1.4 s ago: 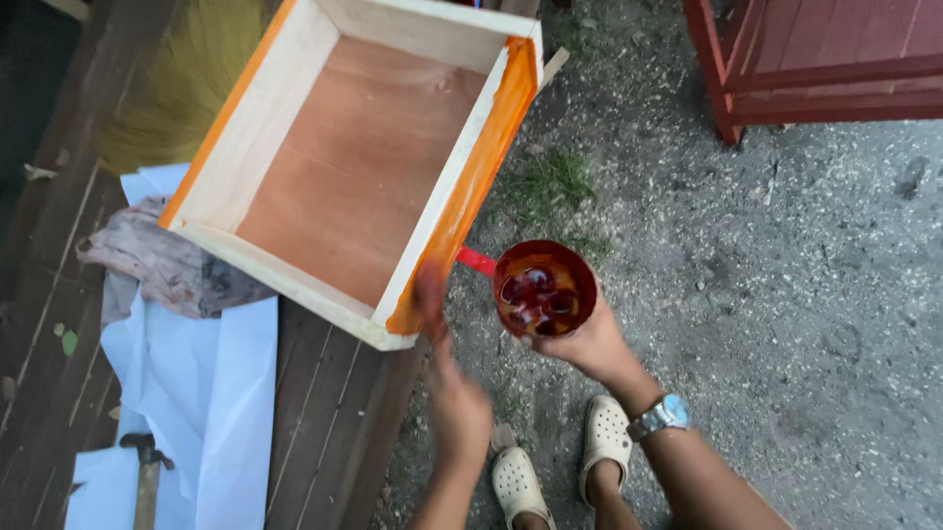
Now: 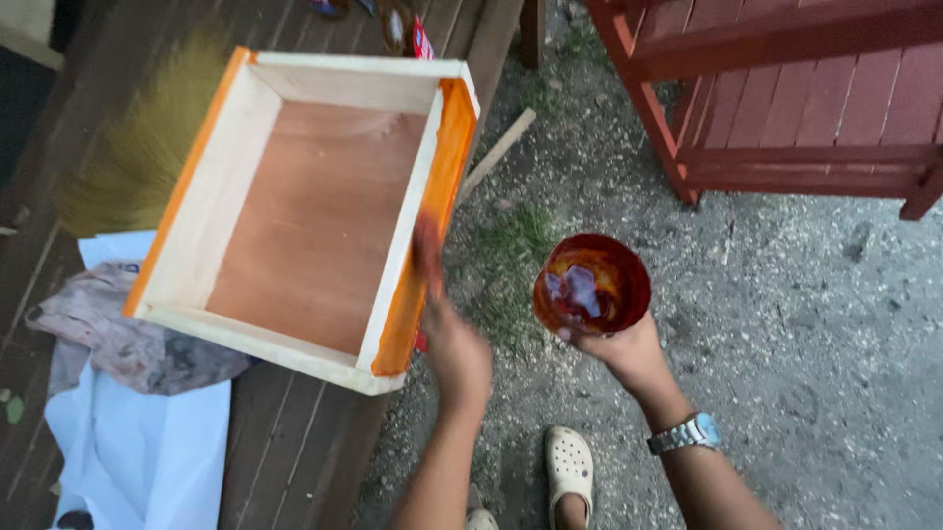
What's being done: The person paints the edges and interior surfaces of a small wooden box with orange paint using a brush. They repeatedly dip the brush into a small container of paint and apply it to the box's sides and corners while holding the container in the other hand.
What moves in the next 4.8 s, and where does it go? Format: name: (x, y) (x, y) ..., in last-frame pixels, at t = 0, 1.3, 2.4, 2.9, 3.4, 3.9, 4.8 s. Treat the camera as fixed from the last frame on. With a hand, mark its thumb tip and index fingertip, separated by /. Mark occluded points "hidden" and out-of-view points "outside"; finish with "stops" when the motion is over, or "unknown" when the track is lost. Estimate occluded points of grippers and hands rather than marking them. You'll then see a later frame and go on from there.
cloth-wrapped paintbrush with orange handle: (430, 265) (454, 103) hidden hidden (476, 113) (464, 164) (455, 151)
small round container of orange paint: (591, 287) (622, 204) (633, 122) (636, 116) (633, 129) (640, 127) (623, 120)
left hand: (462, 324)/(427, 282) (464, 158)/(438, 108) (470, 84)/(461, 88) (459, 89)/(454, 100) (489, 143)/(486, 142) (462, 196)/(453, 190) (473, 188)/(465, 194)
right hand: (563, 336)/(587, 274) (596, 247)/(627, 195) (606, 160)/(625, 125) (609, 154)/(634, 110) (607, 166)/(628, 125) (616, 167)/(631, 129) (614, 165)/(618, 115)

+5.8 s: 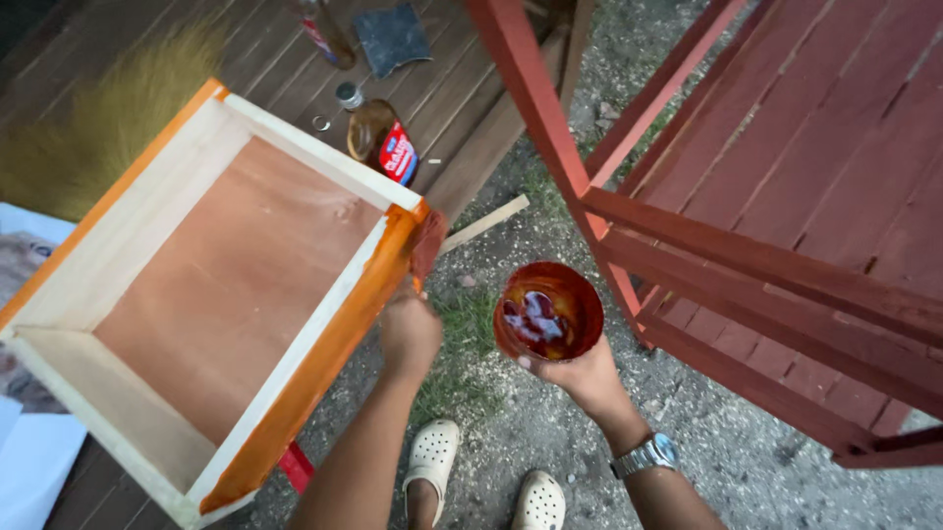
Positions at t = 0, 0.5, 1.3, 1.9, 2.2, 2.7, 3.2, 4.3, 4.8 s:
cloth-wrapped paintbrush with orange handle: (423, 259) (414, 226) (435, 254) (410, 357) (276, 519) (293, 493) (269, 500) (293, 494) (300, 488)
small round container of orange paint: (548, 314) (545, 319) (554, 332) (480, 363) (428, 407) (390, 477) (396, 478) (401, 467) (400, 467)
left hand: (422, 294)/(414, 285) (422, 266)/(412, 268) (436, 282)/(432, 278) (410, 400)/(396, 389) outside (298, 529)/outside outside (296, 528)/outside (307, 527)/outside
right hand: (523, 364)/(539, 305) (519, 372)/(540, 305) (527, 382)/(548, 322) (464, 419)/(470, 354) (415, 469)/(423, 394) outside/(385, 464) outside/(392, 463) outside/(398, 452) (390, 529)/(398, 452)

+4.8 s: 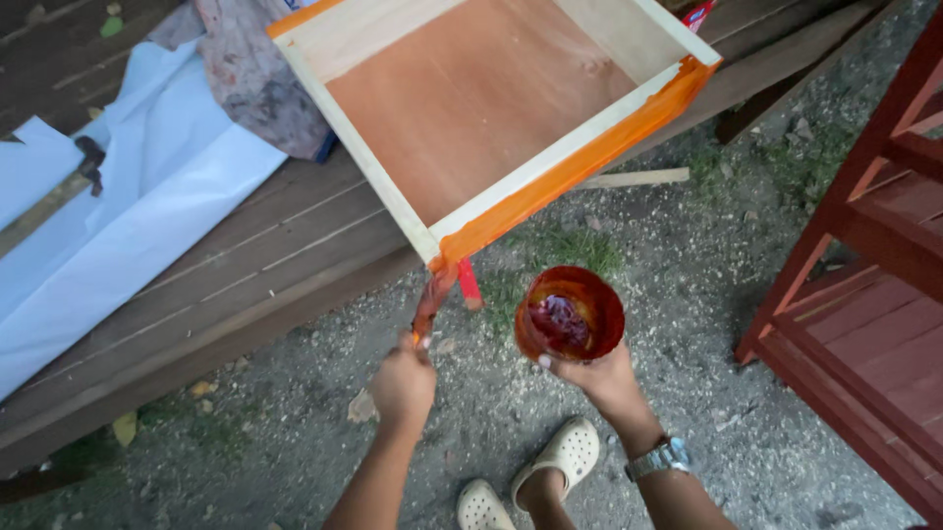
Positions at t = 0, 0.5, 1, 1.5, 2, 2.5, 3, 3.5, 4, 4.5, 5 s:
cloth-wrapped paintbrush with orange handle: (426, 311) (421, 297) (408, 296) (410, 294) (368, 331) (422, 300) (410, 306) (419, 301) (539, 265) (588, 228) (581, 215)
small round container of orange paint: (569, 317) (549, 316) (566, 314) (561, 318) (583, 319) (574, 325) (581, 327) (562, 319) (545, 267) (591, 243) (578, 211)
left hand: (420, 345)/(410, 345) (424, 326)/(413, 331) (407, 329)/(396, 336) (408, 328)/(398, 333) (388, 349)/(387, 352) (408, 344)/(400, 330) (395, 351)/(385, 342) (397, 333)/(392, 346) (493, 305)/(498, 280) (553, 257)/(540, 246) (549, 234)/(547, 220)
right hand: (544, 361)/(564, 306) (525, 367)/(544, 307) (540, 364)/(558, 301) (537, 368)/(558, 304) (559, 372)/(579, 307) (550, 377)/(567, 311) (558, 376)/(576, 315) (540, 369)/(561, 303) (530, 322)/(568, 241) (557, 289)/(611, 217) (545, 234)/(610, 205)

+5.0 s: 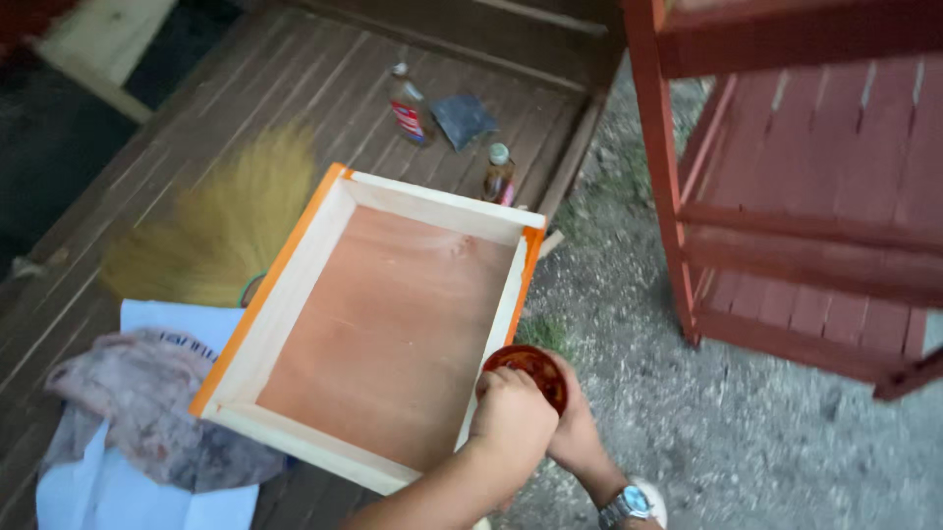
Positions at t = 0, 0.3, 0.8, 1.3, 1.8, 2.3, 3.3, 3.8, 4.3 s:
cloth-wrapped paintbrush with orange handle: (542, 407) (536, 403) (528, 507) outside (277, 489) (256, 467) (384, 481) (478, 526) (453, 504)
small round container of orange paint: (526, 377) (547, 400) (561, 478) outside outside (373, 518) outside outside outside
left hand: (523, 420)/(513, 406) (511, 434)/(505, 419) (497, 502)/(491, 505) outside (295, 516)/(288, 519) (275, 489)/(265, 484) (405, 512)/(393, 489) outside (429, 528)/(423, 521)
right hand: (517, 414)/(544, 356) (518, 443)/(562, 375) (535, 523)/(585, 453) outside outside outside/(378, 502) outside outside outside

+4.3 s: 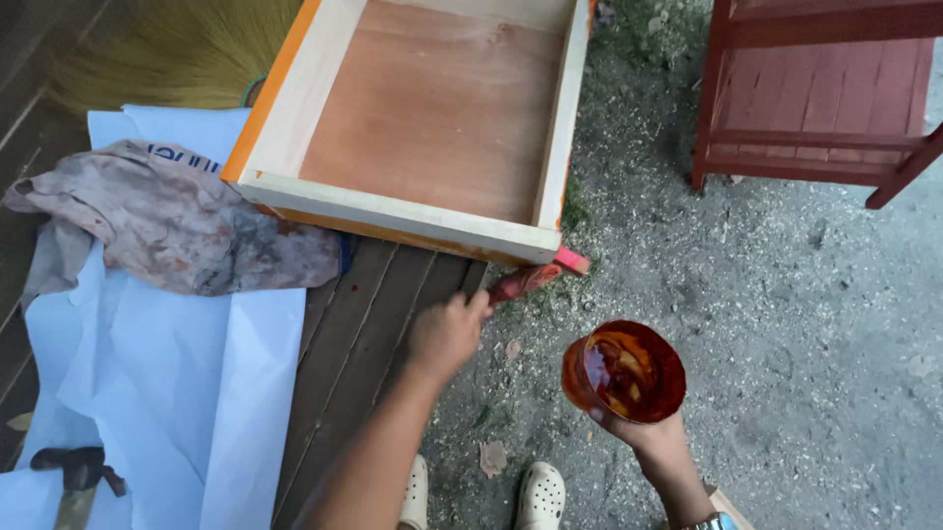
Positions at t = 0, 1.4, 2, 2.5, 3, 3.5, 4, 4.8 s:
cloth-wrapped paintbrush with orange handle: (510, 287) (306, 269) (293, 249) (268, 244) (303, 240) (282, 247) (281, 179) (269, 218)
small round container of orange paint: (625, 374) (503, 328) (502, 323) (491, 325) (475, 301) (439, 282) (411, 240) (417, 241)
left hand: (487, 312)/(479, 309) (317, 276)/(319, 280) (309, 277)/(306, 275) (302, 261)/(283, 274) (333, 257)/(319, 267) (304, 264)/(297, 263) (291, 218)/(288, 218) (289, 236)/(288, 228)
right hand: (594, 413)/(621, 353) (475, 372)/(499, 313) (476, 366)/(501, 309) (467, 371)/(492, 309) (451, 347)/(475, 282) (409, 328)/(436, 271) (390, 291)/(413, 229) (394, 288)/(414, 237)

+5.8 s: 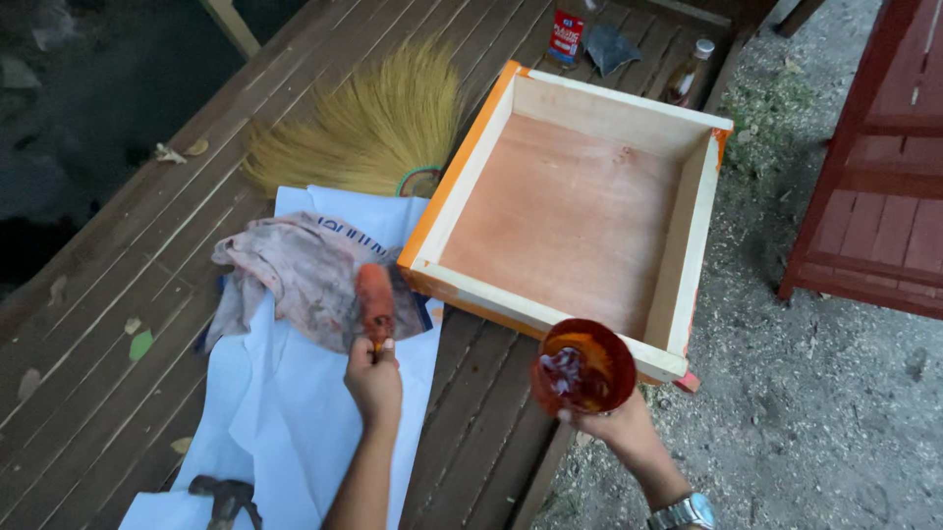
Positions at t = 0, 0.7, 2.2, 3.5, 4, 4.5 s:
cloth-wrapped paintbrush with orange handle: (379, 321) (425, 328) (443, 335) (406, 329) (406, 315) (442, 309)
small round container of orange paint: (584, 368) (558, 361) (597, 398) (611, 386) (609, 388) (625, 395)
left hand: (391, 337)/(384, 352) (437, 334)/(434, 340) (448, 351)/(444, 357) (411, 326)/(415, 342) (418, 307)/(419, 321) (454, 327)/(446, 321)
right hand: (563, 415)/(585, 349) (538, 406)/(585, 326) (577, 448)/(608, 358) (589, 434)/(634, 341) (587, 436)/(606, 364) (606, 445)/(620, 380)

